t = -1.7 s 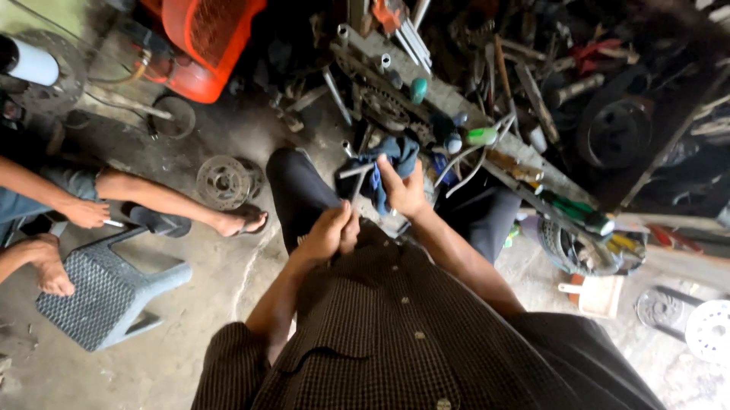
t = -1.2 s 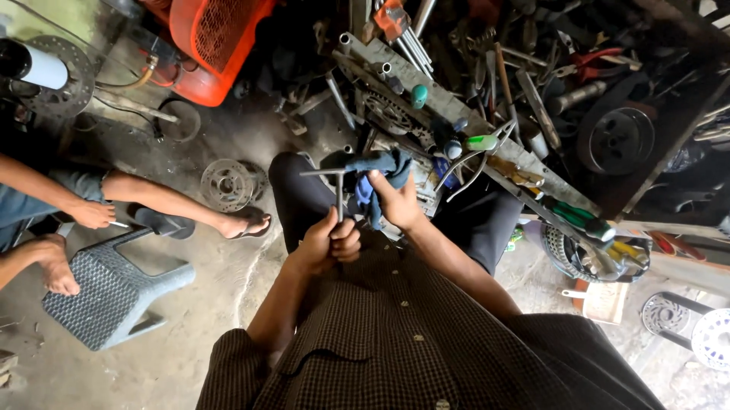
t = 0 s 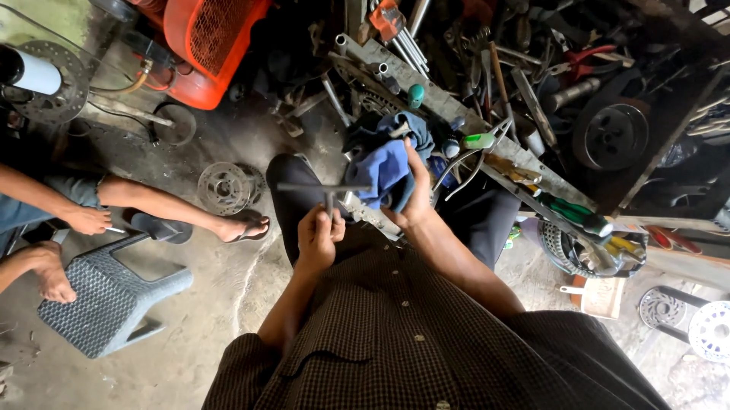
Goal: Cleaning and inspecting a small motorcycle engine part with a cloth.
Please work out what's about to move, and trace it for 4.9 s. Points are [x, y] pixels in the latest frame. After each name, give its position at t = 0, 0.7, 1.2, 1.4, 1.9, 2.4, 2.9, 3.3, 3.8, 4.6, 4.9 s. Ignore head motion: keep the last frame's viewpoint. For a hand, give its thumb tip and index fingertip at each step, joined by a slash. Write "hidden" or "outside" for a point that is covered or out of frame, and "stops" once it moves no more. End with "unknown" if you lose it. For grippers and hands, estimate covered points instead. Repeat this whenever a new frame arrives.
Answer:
metal T-handle socket wrench: [328, 206] [330, 195] [338, 196] [342, 199] [337, 202] [325, 197] [371, 159] [288, 149] [275, 152] [259, 145] [266, 151]
blue cleaning cloth: [386, 163] [381, 181] [383, 189] [394, 198] [387, 207] [367, 208] [372, 228] [362, 198] [351, 193] [360, 190] [372, 186]
left hand: [323, 211]/[339, 221] [326, 202]/[333, 206] [330, 203]/[332, 204] [332, 203]/[330, 205] [330, 199]/[331, 199] [294, 218]/[343, 198] [376, 154]/[376, 166] [282, 148]/[300, 147] [252, 158]/[287, 154] [224, 149]/[266, 151] [224, 149]/[265, 155]
right hand: [409, 140]/[377, 152] [422, 163]/[390, 153] [394, 175]/[376, 175] [391, 190]/[375, 173] [378, 190]/[366, 195] [352, 197]/[353, 183] [362, 211]/[373, 203] [360, 191]/[355, 194] [347, 179]/[343, 169] [351, 189]/[351, 177] [370, 169]/[362, 166]

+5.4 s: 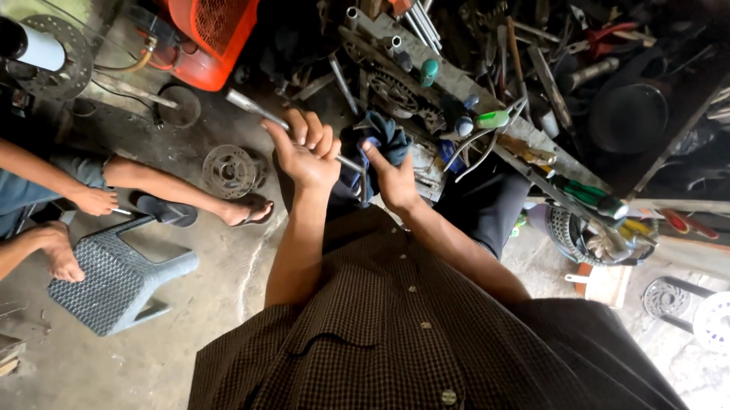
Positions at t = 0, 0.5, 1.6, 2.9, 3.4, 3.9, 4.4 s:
metal T-handle socket wrench: [299, 134] [306, 135] [342, 174] [368, 169] [365, 168] [345, 160] [351, 163]
blue cleaning cloth: [381, 146] [376, 159] [447, 125] [472, 140] [410, 122] [377, 128] [380, 134]
left hand: [260, 123]/[299, 141] [262, 124]/[301, 139] [343, 184]/[349, 197] [366, 177]/[367, 179] [359, 174]/[350, 183] [343, 164]/[334, 172] [344, 166]/[333, 179]
right hand: [365, 150]/[368, 133] [388, 132]/[364, 135] [456, 119]/[464, 100] [498, 132]/[464, 122] [410, 142]/[423, 102] [380, 138]/[378, 105] [382, 144]/[381, 112]

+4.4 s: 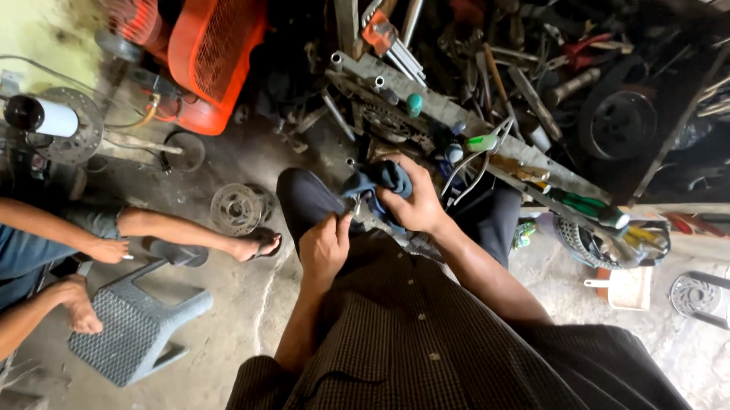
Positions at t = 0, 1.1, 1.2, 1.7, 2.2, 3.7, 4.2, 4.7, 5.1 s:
metal T-handle socket wrench: [355, 211] [378, 222] [382, 223] [379, 252] [336, 212] [296, 197] [325, 188] [319, 193] [329, 206]
blue cleaning cloth: [379, 186] [408, 179] [409, 173] [398, 203] [394, 214] [384, 234] [394, 227] [398, 242] [412, 238]
left hand: [348, 215]/[339, 227] [372, 229]/[374, 235] [385, 236]/[385, 242] [374, 255]/[399, 259] [346, 229]/[338, 214] [280, 198]/[297, 187] [311, 187]/[326, 184] [307, 190]/[312, 196] [315, 202]/[328, 210]
right hand: [381, 195]/[377, 166] [422, 168]/[401, 171] [410, 172]/[397, 165] [394, 207]/[410, 184] [391, 226]/[399, 203] [375, 242]/[388, 216] [388, 223]/[386, 212] [407, 234]/[395, 235] [416, 223]/[401, 231]

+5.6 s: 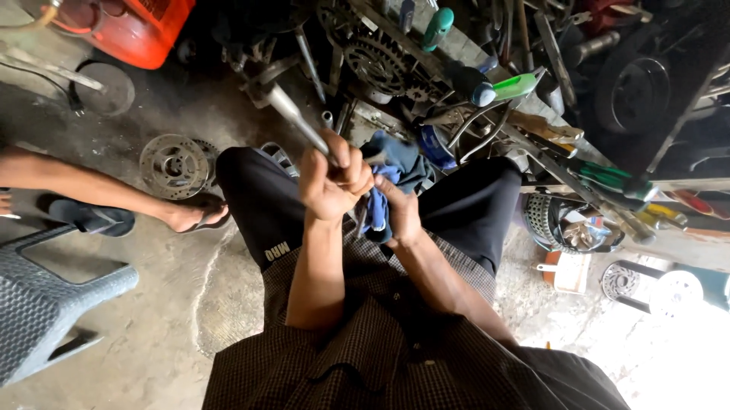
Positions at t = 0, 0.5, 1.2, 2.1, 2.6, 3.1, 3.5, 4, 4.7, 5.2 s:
metal T-handle socket wrench: [325, 150] [315, 143] [323, 141] [341, 190] [310, 173] [342, 180] [352, 192] [357, 199] [365, 210] [381, 216]
blue cleaning cloth: [389, 179] [389, 175] [400, 168] [420, 152] [420, 171] [380, 144] [383, 147] [397, 167] [400, 194] [421, 173]
left hand: [311, 152]/[340, 166] [289, 143]/[326, 158] [296, 124]/[316, 134] [346, 184]/[343, 210] [309, 176]/[313, 189] [332, 179]/[328, 205] [347, 184]/[333, 212] [347, 192]/[329, 214] [361, 204]/[343, 220] [379, 213]/[354, 230]
right hand: [381, 175]/[373, 172] [371, 182]/[386, 152] [379, 190]/[429, 123] [410, 152]/[420, 130] [399, 179]/[428, 151] [379, 162]/[383, 114] [373, 159]/[375, 121] [394, 171]/[386, 154] [399, 200]/[383, 181] [416, 190]/[414, 153]

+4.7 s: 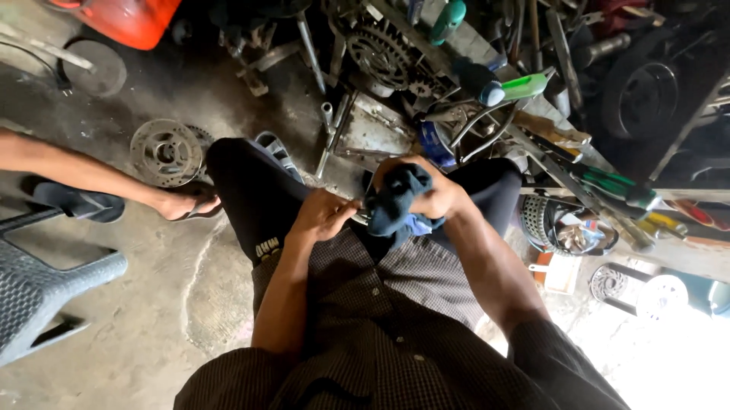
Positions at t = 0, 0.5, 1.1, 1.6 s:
metal T-handle socket wrench: [362, 212] [377, 218] [363, 191] [370, 211]
blue cleaning cloth: [399, 200] [421, 180] [402, 145] [428, 157]
left hand: [358, 206]/[339, 221] [376, 216]/[350, 231] [350, 189]/[341, 214] [360, 203]/[345, 226]
right hand: [397, 206]/[382, 186] [415, 197]/[414, 159] [404, 154]/[413, 126] [436, 149]/[437, 133]

